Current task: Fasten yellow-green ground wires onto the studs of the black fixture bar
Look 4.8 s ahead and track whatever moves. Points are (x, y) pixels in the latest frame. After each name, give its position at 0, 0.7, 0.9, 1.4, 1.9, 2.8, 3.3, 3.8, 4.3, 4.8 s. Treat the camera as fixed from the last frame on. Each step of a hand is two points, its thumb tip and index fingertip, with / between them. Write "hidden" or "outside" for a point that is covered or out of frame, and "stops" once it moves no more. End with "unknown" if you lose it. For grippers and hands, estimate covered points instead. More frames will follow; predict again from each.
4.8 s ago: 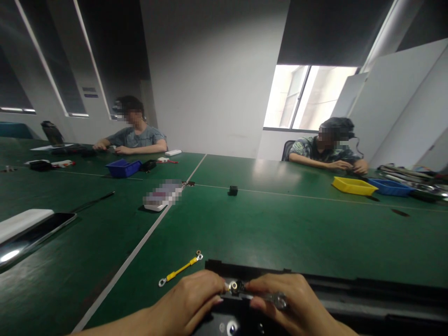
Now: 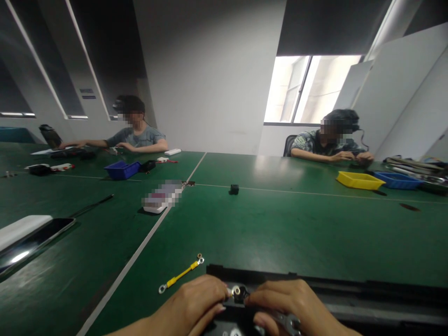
small silver open-end wrench: hidden (273, 310) (272, 306) (273, 299) (269, 294) (268, 293) (268, 291) (269, 297) (268, 304) (270, 310)

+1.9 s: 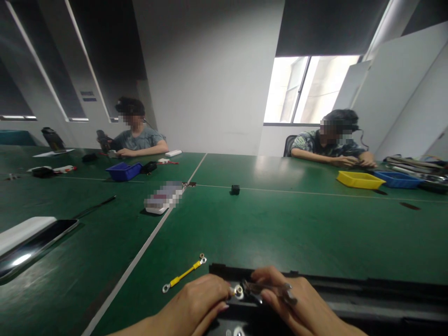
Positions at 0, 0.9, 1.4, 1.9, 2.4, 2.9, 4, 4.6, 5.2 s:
small silver open-end wrench: (270, 290) (269, 289) (269, 288) (270, 294) (270, 300) (272, 306) stops
right hand: (268, 290)/(255, 287) (263, 292)/(253, 293) (261, 291)/(251, 291) (260, 298)/(249, 296) (262, 307)/(251, 304) (263, 314)/(249, 303) (260, 317)/(244, 301) (265, 319)/(248, 299) (263, 315)/(248, 303)

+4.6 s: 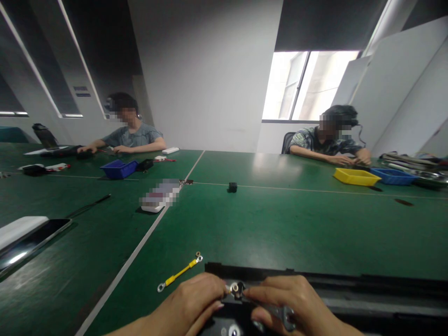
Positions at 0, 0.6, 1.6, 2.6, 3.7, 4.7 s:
small silver open-end wrench: (269, 304) (269, 308) (270, 307) (277, 300) (271, 283) (267, 288)
right hand: (260, 319)/(244, 298) (258, 315)/(243, 302) (260, 319)/(247, 304) (272, 298)/(263, 311) (265, 284)/(261, 288) (257, 291)/(249, 283)

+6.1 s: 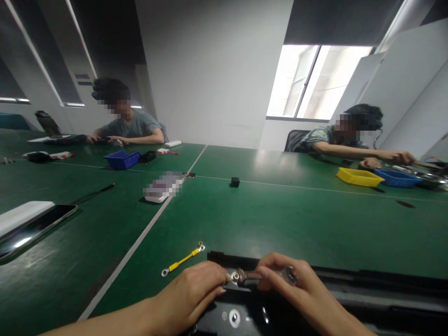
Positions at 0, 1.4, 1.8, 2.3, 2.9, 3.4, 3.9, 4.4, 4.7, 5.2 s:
small silver open-end wrench: (267, 275) (271, 283) (272, 286) (272, 290) (273, 283) (274, 284) (273, 279) (268, 274) (269, 276) (270, 288)
right hand: (259, 268)/(258, 280) (258, 283)/(251, 283) (258, 289)/(251, 285) (256, 294)/(252, 291) (260, 286)/(255, 286) (260, 284)/(255, 284) (260, 274)/(252, 282) (258, 271)/(253, 276) (257, 277)/(251, 277) (257, 296)/(245, 285)

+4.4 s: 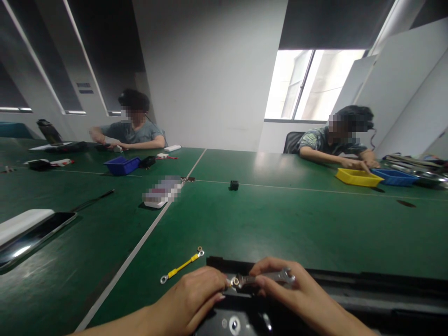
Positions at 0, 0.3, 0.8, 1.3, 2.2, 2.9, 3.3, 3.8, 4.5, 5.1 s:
small silver open-end wrench: (267, 278) (268, 280) (269, 293) (270, 299) (268, 282) (266, 277) (266, 277) (265, 277) (267, 281) (269, 288)
right hand: (256, 276)/(252, 281) (256, 282)/(250, 282) (256, 302)/(244, 290) (255, 311)/(244, 295) (259, 281)/(249, 287) (257, 275)/(250, 282) (259, 276)/(250, 281) (259, 274)/(249, 278) (257, 283)/(247, 276) (255, 291)/(243, 285)

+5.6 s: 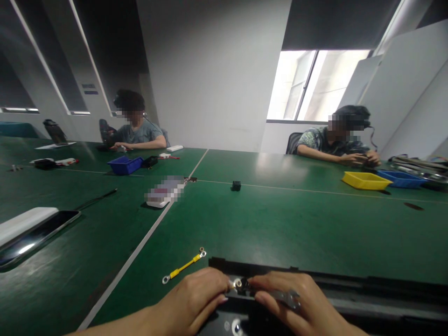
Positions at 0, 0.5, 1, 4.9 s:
right hand: (261, 296)/(246, 289) (259, 298)/(243, 289) (261, 298)/(246, 289) (262, 308)/(248, 300)

